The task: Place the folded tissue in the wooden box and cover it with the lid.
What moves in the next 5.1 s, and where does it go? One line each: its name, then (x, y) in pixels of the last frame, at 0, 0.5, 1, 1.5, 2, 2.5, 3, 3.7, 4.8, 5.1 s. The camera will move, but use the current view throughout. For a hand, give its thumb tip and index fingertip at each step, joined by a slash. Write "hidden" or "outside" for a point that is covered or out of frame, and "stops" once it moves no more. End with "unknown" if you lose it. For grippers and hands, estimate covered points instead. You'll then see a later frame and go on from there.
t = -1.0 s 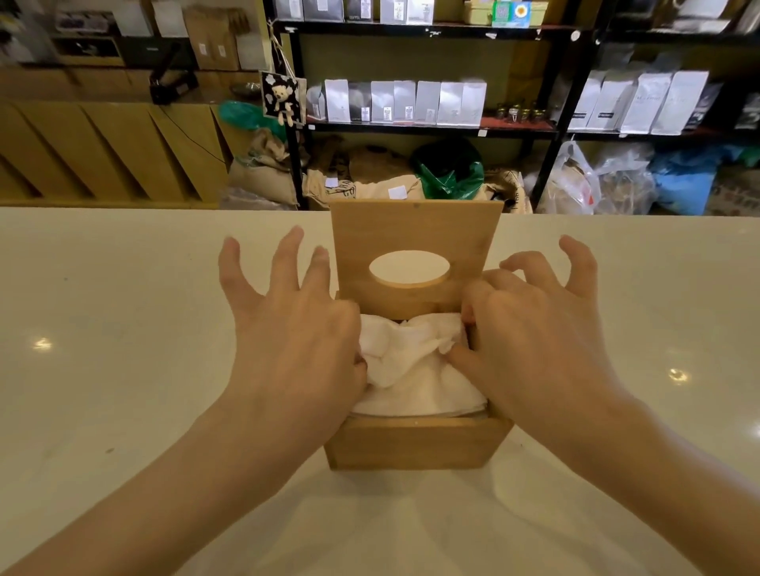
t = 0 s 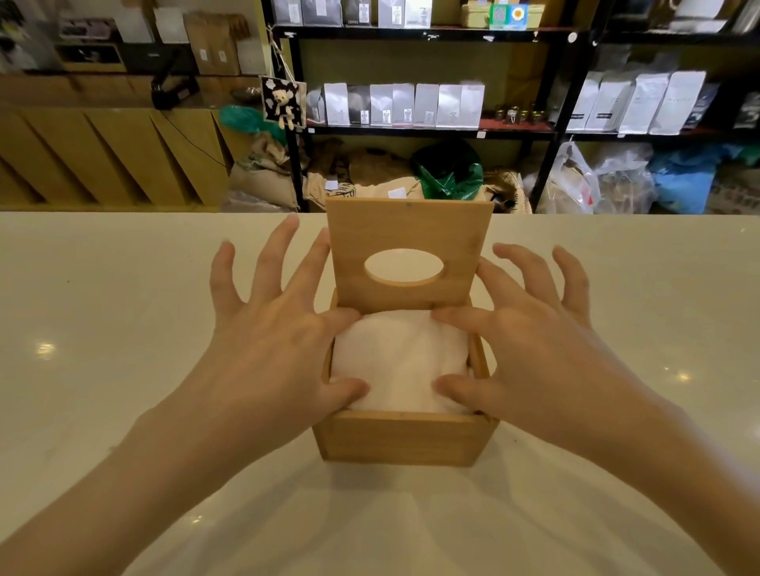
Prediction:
white folded tissue stack: (400, 361) (402, 367) (402, 360) (406, 365) (405, 366) (403, 364) (404, 366) (403, 373) (423, 384) (423, 384)
wooden tissue box with hinged lid: (404, 374) (404, 375) (404, 373) (410, 374) (409, 375) (408, 374) (412, 377) (411, 383) (415, 383) (419, 393)
left hand: (379, 387)/(361, 325) (386, 384)/(366, 324) (379, 360)/(372, 320) (384, 386)/(370, 338) (349, 396)/(344, 341) (380, 390)/(368, 320) (386, 391)/(368, 341) (374, 414)/(372, 338) (389, 276)/(385, 245) (371, 349)/(388, 310)
right hand: (423, 376)/(416, 299) (431, 374)/(413, 311) (430, 379)/(423, 319) (443, 385)/(442, 334) (469, 383)/(460, 347) (409, 362)/(406, 314) (414, 395)/(397, 313) (408, 398)/(409, 323) (479, 268)/(458, 245) (498, 336)/(464, 303)

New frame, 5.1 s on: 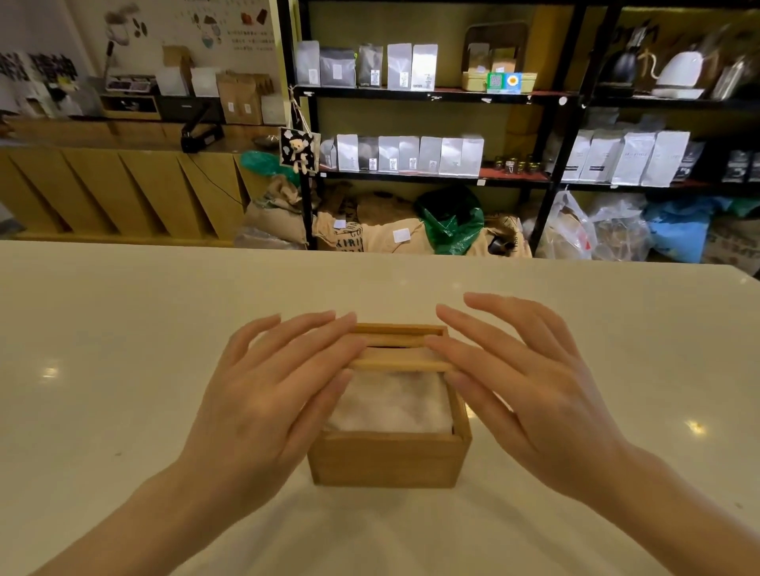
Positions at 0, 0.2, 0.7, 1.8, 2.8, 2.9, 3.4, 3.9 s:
white folded tissue stack: (389, 401) (389, 401) (389, 401) (371, 376) (374, 363) (377, 364) (379, 347) (385, 350)
left hand: (345, 364)/(364, 334) (342, 394)/(359, 353) (353, 423)/(353, 384) (369, 390)/(363, 307) (387, 395)/(399, 350) (396, 374)/(391, 362) (389, 289)/(387, 288) (372, 329)/(384, 337)
right hand: (453, 358)/(430, 331) (457, 397)/(427, 357) (452, 434)/(429, 384) (366, 382)/(380, 394) (388, 367)/(372, 344) (384, 378)/(372, 360) (394, 351)/(384, 318) (402, 358)/(403, 352)

